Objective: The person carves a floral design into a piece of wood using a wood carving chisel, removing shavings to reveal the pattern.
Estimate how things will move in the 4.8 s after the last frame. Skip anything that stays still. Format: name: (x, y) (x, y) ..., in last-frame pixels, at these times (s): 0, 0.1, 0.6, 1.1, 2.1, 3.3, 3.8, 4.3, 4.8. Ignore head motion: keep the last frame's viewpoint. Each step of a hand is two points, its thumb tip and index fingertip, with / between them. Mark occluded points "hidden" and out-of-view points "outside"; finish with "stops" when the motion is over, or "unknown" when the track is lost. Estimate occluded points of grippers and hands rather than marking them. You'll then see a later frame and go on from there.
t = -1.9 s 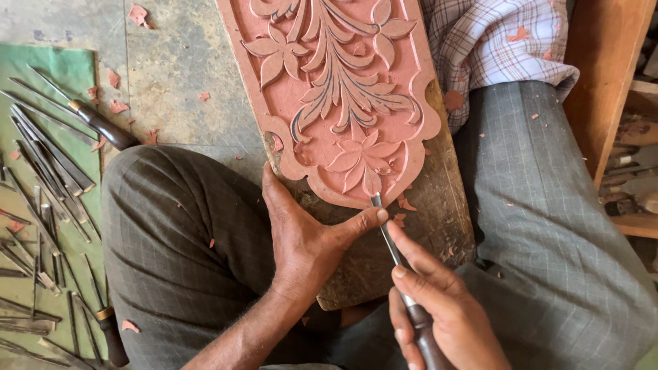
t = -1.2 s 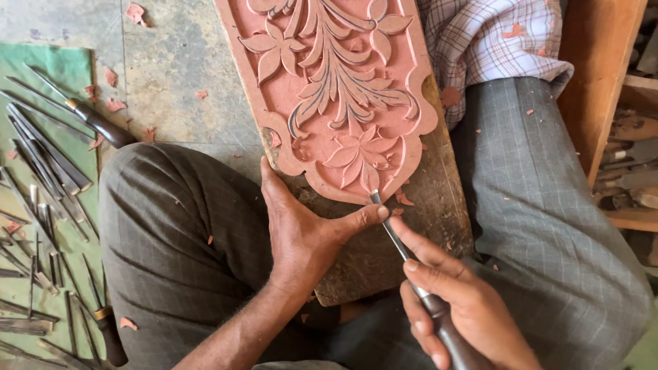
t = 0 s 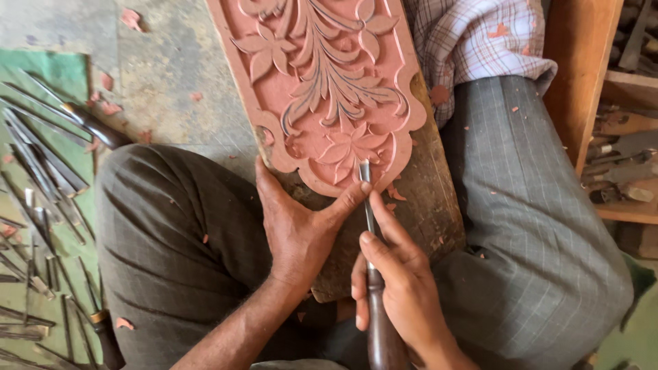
wood carving chisel with dark handle: (375, 277) (386, 287) (427, 284) (390, 292) (395, 291) (358, 285) (387, 290) (387, 285) (361, 281)
left hand: (363, 192)/(258, 155) (368, 200)/(260, 155) (373, 208)/(258, 156) (363, 203)/(260, 153) (363, 205)/(258, 156) (355, 196)/(255, 162) (361, 208)/(255, 157) (358, 203)/(260, 154) (356, 196)/(273, 150)
right hand: (369, 245)/(370, 198) (377, 255)/(374, 206) (414, 254)/(388, 220) (380, 257)/(371, 215) (381, 258)/(370, 217) (356, 250)/(363, 203) (380, 260)/(370, 215) (380, 255)/(368, 217) (356, 247)/(358, 201)

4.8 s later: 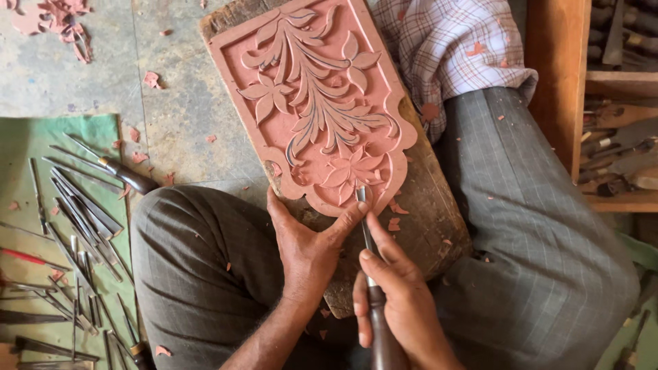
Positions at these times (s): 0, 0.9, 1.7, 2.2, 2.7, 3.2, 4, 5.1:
wood carving chisel with dark handle: (375, 289) (366, 277) (373, 275) (375, 274) (386, 280) (388, 281) (389, 274) (389, 274)
left hand: (360, 207)/(281, 174) (353, 199)/(277, 171) (353, 196)/(277, 173) (353, 196)/(269, 174) (356, 199)/(276, 172) (356, 199)/(273, 171) (355, 197)/(268, 172) (353, 199)/(263, 178)
right hand: (366, 256)/(365, 213) (359, 245)/(361, 206) (362, 245)/(363, 203) (362, 242)/(361, 199) (374, 248)/(366, 208) (375, 250)/(366, 210) (372, 242)/(363, 202) (373, 241)/(365, 209)

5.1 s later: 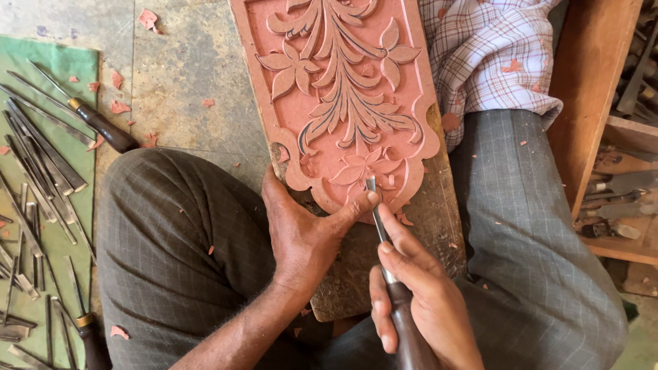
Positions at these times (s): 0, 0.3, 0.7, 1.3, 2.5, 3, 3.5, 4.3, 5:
wood carving chisel with dark handle: (395, 284) (397, 290) (391, 282) (410, 276) (365, 282) (372, 271) (376, 273) (419, 304) (417, 302)
left hand: (371, 200)/(277, 160) (370, 204)/(279, 160) (368, 198)/(273, 159) (362, 199)/(276, 156) (364, 201)/(286, 145) (364, 194)/(282, 147) (366, 193)/(278, 145) (389, 229)/(276, 176) (383, 221)/(285, 170)
right hand: (386, 248)/(377, 211) (389, 256)/(378, 216) (383, 243)/(370, 205) (408, 242)/(396, 189) (371, 249)/(369, 210) (378, 241)/(371, 201) (382, 239)/(371, 199) (416, 275)/(391, 234) (410, 272)/(388, 235)

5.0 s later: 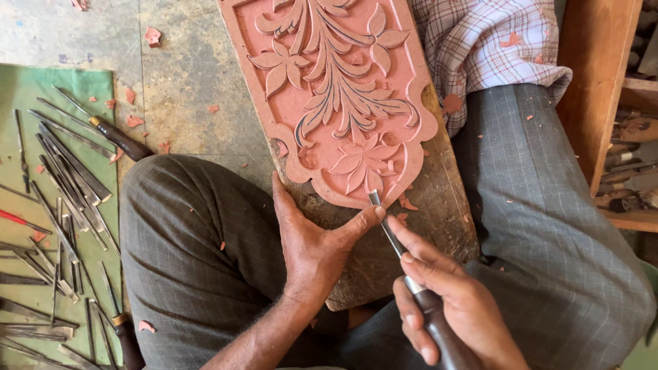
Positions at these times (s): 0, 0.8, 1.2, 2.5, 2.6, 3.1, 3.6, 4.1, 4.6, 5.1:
wood carving chisel with dark handle: (421, 292) (413, 292) (397, 292) (386, 292) (383, 291) (369, 283) (384, 280) (405, 298) (420, 282) (407, 305)
left hand: (379, 212)/(279, 168) (375, 209)/(278, 167) (371, 208)/(279, 169) (368, 208)/(276, 167) (366, 207)/(277, 165) (364, 201)/(276, 165) (362, 205)/(279, 159) (373, 215)/(287, 164) (334, 199)/(290, 173) (383, 219)/(283, 172)
right hand: (411, 262)/(388, 226) (406, 263)/(386, 227) (393, 263)/(380, 224) (386, 260)/(379, 219) (381, 258)/(379, 219) (371, 251)/(373, 208) (386, 249)/(389, 198) (401, 269)/(384, 227) (424, 252)/(415, 195) (402, 277)/(393, 228)

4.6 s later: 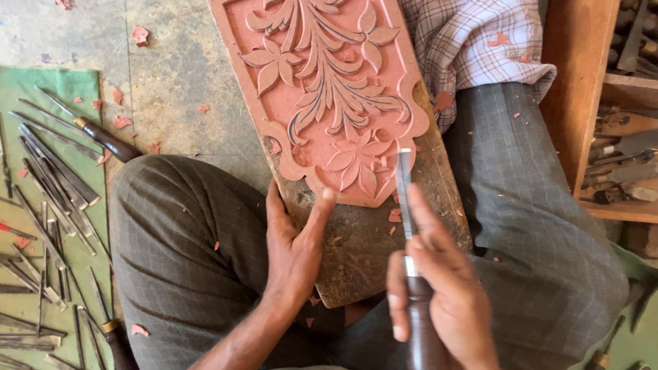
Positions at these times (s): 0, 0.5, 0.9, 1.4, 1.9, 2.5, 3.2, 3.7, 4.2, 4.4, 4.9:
wood carving chisel with dark handle: (416, 275) (404, 299) (390, 301) (391, 300) (400, 291) (386, 297) (389, 290) (413, 285) (425, 270) (416, 294) (391, 292)
left hand: (330, 195)/(286, 170) (379, 214)/(279, 170) (378, 213)/(278, 168) (378, 211)/(281, 167) (377, 204)/(274, 170) (375, 214)/(267, 166) (377, 212)/(271, 164) (382, 208)/(269, 172) (379, 197)/(266, 175) (385, 213)/(264, 175) (378, 212)/(264, 173)
right hand: (420, 245)/(411, 190) (399, 271)/(390, 223) (386, 270)/(382, 232) (386, 269)/(379, 226) (393, 259)/(380, 216) (382, 264)/(380, 223) (386, 256)/(377, 216) (404, 255)/(387, 216) (410, 241)/(385, 201) (406, 265)/(393, 218) (387, 259)/(382, 213)

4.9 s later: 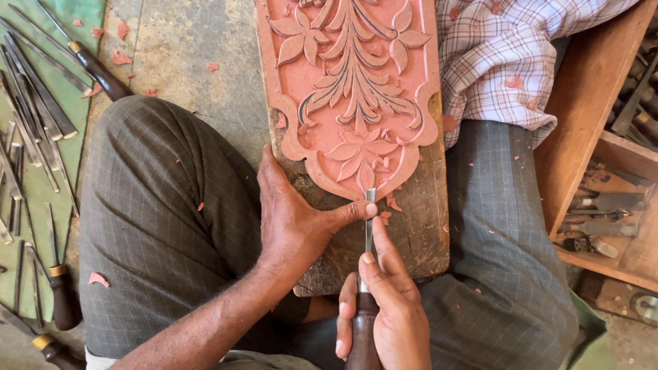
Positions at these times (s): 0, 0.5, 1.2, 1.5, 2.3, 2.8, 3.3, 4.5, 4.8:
wood carving chisel with dark handle: (367, 293) (373, 293) (380, 288) (398, 285) (413, 270) (374, 292) (395, 283) (420, 270) (409, 265)
left hand: (370, 212)/(263, 150) (370, 211)/(264, 148) (371, 207)/(263, 148) (374, 204)/(261, 148) (375, 193)/(263, 154) (372, 212)/(264, 150) (373, 202)/(261, 149) (375, 194)/(264, 151) (370, 189)/(263, 151)
right hand: (371, 259)/(372, 214) (375, 259)/(373, 217) (381, 258)/(375, 213) (394, 257)/(377, 210) (404, 243)/(381, 204) (376, 262)/(376, 213) (391, 256)/(376, 213) (409, 244)/(383, 208) (399, 237)/(377, 201)

